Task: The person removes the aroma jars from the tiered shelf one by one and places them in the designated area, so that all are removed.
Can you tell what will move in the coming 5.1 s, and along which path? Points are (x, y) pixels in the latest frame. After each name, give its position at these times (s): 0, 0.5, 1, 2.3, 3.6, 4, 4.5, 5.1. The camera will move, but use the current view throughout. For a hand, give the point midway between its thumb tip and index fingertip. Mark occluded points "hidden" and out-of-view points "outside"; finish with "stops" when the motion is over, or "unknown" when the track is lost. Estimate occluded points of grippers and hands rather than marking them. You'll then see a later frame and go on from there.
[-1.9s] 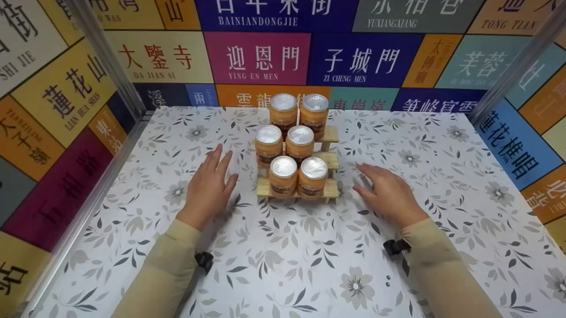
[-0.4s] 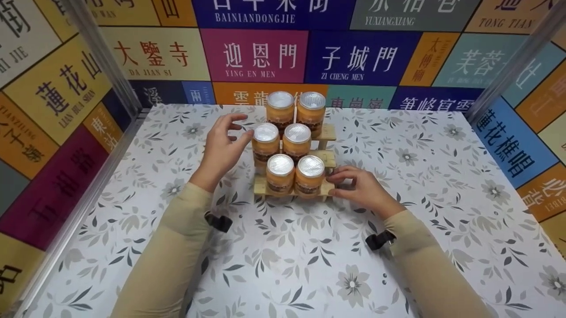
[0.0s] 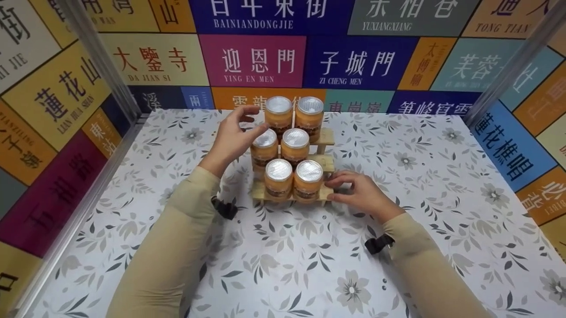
orange aroma jar with silver lid: (279, 113) (279, 113) (279, 114) (230, 138) (234, 158) stops
left hand: (270, 113) (280, 107) (283, 105) (233, 124) (239, 145) (237, 139) (246, 117) (289, 106)

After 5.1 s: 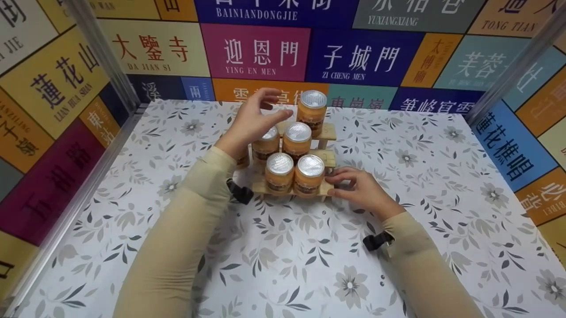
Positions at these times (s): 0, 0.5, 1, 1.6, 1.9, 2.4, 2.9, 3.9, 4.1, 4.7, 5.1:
orange aroma jar with silver lid: (311, 109) (311, 109) (312, 108) (302, 103) (293, 98) (253, 95) (224, 117) (231, 166) (232, 169) stops
left hand: (291, 99) (307, 102) (319, 100) (308, 95) (297, 86) (257, 80) (227, 103) (233, 156) (234, 161) (234, 161) (236, 153)

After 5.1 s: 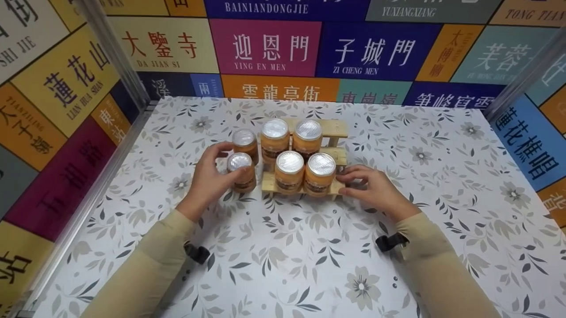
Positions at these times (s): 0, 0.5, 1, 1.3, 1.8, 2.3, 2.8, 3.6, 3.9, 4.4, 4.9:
orange aroma jar with silver lid: (275, 138) (275, 138) (275, 138) (275, 138) (275, 138) (266, 137) (229, 121) (213, 139) (214, 142) (216, 146) (216, 147)
left hand: (246, 151) (262, 136) (276, 131) (279, 129) (282, 126) (272, 123) (231, 107) (217, 127) (219, 131) (221, 135) (219, 131)

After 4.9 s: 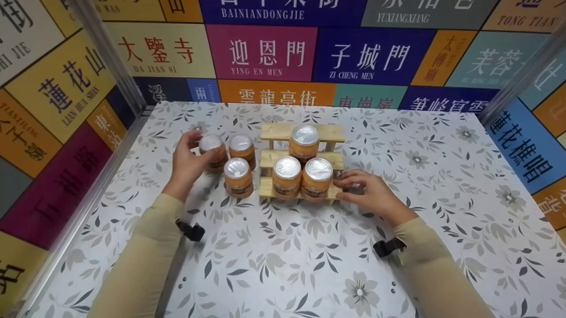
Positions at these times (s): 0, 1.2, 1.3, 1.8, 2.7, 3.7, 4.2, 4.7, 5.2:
orange aroma jar with silver lid: (304, 143) (304, 143) (304, 143) (304, 142) (302, 141) (242, 133) (213, 145) (204, 157) (208, 168)
left hand: (216, 136) (284, 129) (288, 129) (305, 132) (307, 128) (243, 118) (214, 130) (205, 146) (208, 159)

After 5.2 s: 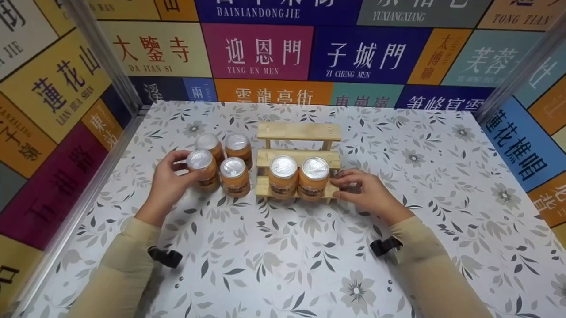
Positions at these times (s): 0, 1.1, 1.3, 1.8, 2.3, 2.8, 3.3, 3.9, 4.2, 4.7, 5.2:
orange aroma jar with silver lid: (283, 176) (283, 176) (283, 176) (283, 176) (283, 176) (282, 176) (281, 176) (272, 172) (253, 158) (217, 139) (178, 130)
left hand: (204, 158) (202, 150) (214, 146) (255, 155) (276, 160) (289, 163) (290, 164) (278, 159) (260, 145) (221, 125) (182, 113)

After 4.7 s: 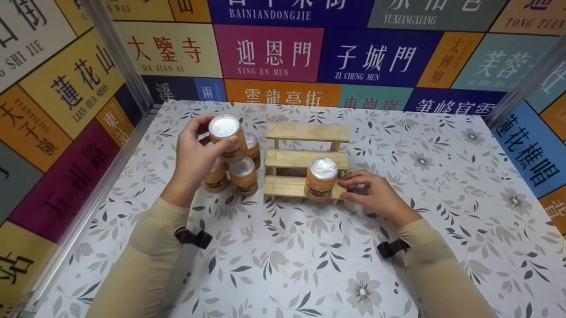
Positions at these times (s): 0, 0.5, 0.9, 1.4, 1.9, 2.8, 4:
orange aroma jar with silver lid: (228, 138) (190, 128) (178, 132) (185, 146) (188, 148) stops
left hand: (232, 124) (194, 112) (181, 117) (189, 131) (191, 137) (198, 128) (293, 158)

